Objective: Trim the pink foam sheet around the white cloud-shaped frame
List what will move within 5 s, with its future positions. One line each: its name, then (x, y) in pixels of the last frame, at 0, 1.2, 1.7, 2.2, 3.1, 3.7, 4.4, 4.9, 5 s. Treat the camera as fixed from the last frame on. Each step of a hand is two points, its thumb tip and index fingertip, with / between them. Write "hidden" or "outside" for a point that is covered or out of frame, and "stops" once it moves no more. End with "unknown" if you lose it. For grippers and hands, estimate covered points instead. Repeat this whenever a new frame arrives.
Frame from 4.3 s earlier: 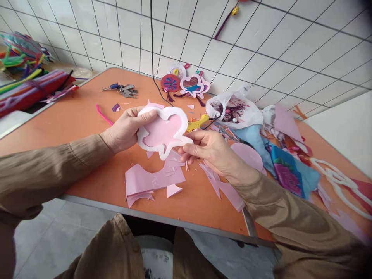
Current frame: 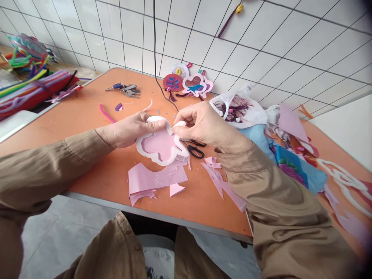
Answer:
white cloud-shaped frame with pink foam backing: (161, 143) (160, 132) (160, 130) (160, 134) (164, 141) stops
black-handled scissors: (192, 146) (193, 148) (193, 144) (204, 129) (195, 137) stops
left hand: (174, 127)/(162, 137) (154, 110)/(155, 122) (154, 108)/(159, 120) (157, 114)/(158, 126) (166, 123)/(161, 137) stops
right hand: (171, 132)/(178, 133) (196, 145)/(189, 143) (196, 147)/(188, 141) (199, 141)/(194, 130) (184, 158)/(188, 148) (185, 161)/(186, 147) (188, 159)/(186, 147) (184, 160)/(187, 147) (185, 159)/(187, 147)

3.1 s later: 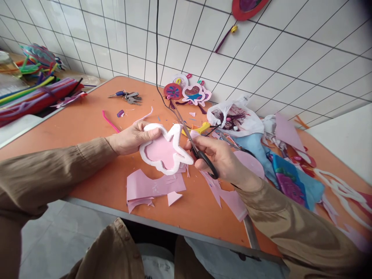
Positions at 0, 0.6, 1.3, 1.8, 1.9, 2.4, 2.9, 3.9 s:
white cloud-shaped frame with pink foam backing: (164, 148) (164, 149) (165, 149) (164, 149) (164, 149) (164, 149) (163, 148) (161, 132)
left hand: (165, 131)/(161, 144) (167, 133)/(161, 146) (167, 132)/(161, 145) (167, 132)/(162, 145) (167, 132)/(162, 145) (167, 132)/(161, 146) (167, 132)/(161, 146) (158, 110)/(160, 123)
right hand: (183, 165)/(186, 155) (184, 168)/(185, 154) (186, 167)/(185, 154) (182, 167)/(185, 154) (183, 167)/(185, 154) (184, 168)/(184, 155) (182, 166)/(186, 156) (186, 154)/(187, 145)

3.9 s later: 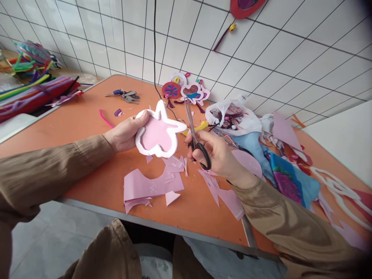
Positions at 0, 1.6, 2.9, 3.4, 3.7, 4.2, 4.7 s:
white cloud-shaped frame with pink foam backing: (158, 132) (156, 145) (162, 146) (169, 141) (170, 140) (173, 140) (174, 141)
black-handled scissors: (194, 139) hidden hidden (193, 163) stops
left hand: (155, 109)/(158, 122) (156, 125)/(154, 134) (169, 128)/(164, 137) (158, 105)/(169, 136) (159, 105)/(167, 138) (168, 144)/(167, 145) (167, 148)/(165, 147)

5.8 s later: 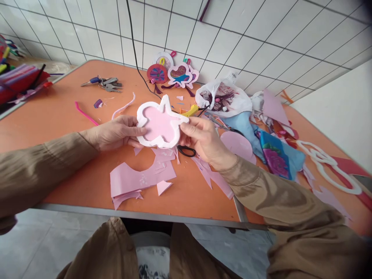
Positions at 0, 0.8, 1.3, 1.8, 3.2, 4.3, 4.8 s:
white cloud-shaped frame with pink foam backing: (160, 123) (162, 121) (157, 126) (155, 133) (154, 131) (151, 118) (138, 109)
black-handled scissors: (183, 150) (183, 150) (183, 150) (183, 150) (183, 150) (180, 145) (175, 149)
left hand: (155, 132)/(153, 134) (157, 131)/(156, 132) (147, 124)/(154, 126) (152, 132)/(155, 130) (149, 137)/(153, 128) (148, 124)/(151, 121) (134, 114)/(135, 110)
right hand: (174, 122)/(178, 131) (173, 133)/(175, 128) (171, 137)/(172, 131) (169, 142)/(167, 134) (191, 113)/(180, 140) (186, 147)/(179, 145) (186, 148)/(173, 146)

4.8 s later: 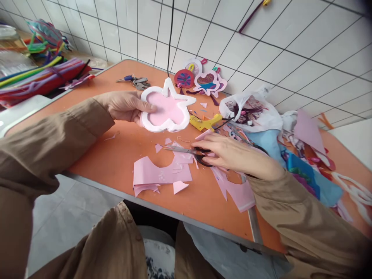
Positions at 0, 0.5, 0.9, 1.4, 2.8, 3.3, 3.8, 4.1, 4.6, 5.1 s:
white cloud-shaped frame with pink foam backing: (166, 108) (158, 103) (158, 108) (159, 118) (162, 123) stops
black-handled scissors: (192, 152) (201, 147) (211, 157) (207, 162) (203, 164) stops
left hand: (163, 112)/(162, 108) (152, 106)/(155, 106) (151, 110)/(159, 110) (156, 126)/(162, 118) (150, 124)/(162, 117) (152, 124)/(162, 118) (149, 125)/(161, 121) (148, 125)/(161, 119) (151, 125)/(162, 118) (151, 123)/(162, 121)
right hand: (204, 154)/(191, 149) (206, 153)/(194, 148) (205, 173)/(195, 159) (202, 174)/(192, 170) (202, 175)/(196, 178) (205, 173)/(195, 173) (202, 175)/(196, 176) (203, 173)/(197, 176) (204, 174)/(198, 175) (203, 178)/(196, 175)

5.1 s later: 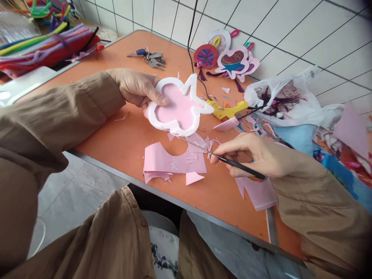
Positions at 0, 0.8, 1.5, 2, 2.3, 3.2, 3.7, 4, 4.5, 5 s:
white cloud-shaped frame with pink foam backing: (176, 105) (184, 63) (187, 67) (188, 66) (189, 64) (186, 69) (188, 69) (189, 75) (190, 65) (185, 77)
black-handled scissors: (221, 157) (225, 119) (217, 126) (215, 126) (215, 127) (212, 128) (227, 120) (234, 116) (215, 130) (235, 139)
left hand: (164, 106)/(177, 104) (182, 74)/(182, 69) (188, 76)/(185, 73) (192, 75)/(185, 76) (194, 74)/(185, 76) (188, 76)/(183, 79) (189, 78)/(183, 77) (190, 81)/(185, 79) (189, 75)/(184, 75) (178, 80)/(182, 77)
right hand: (220, 171)/(212, 167) (207, 129)/(209, 130) (206, 135)/(202, 134) (204, 135)/(199, 134) (203, 135)/(199, 135) (198, 135)/(198, 135) (209, 129)/(210, 126) (213, 129)/(215, 123) (199, 143)/(200, 139) (230, 154)/(220, 148)

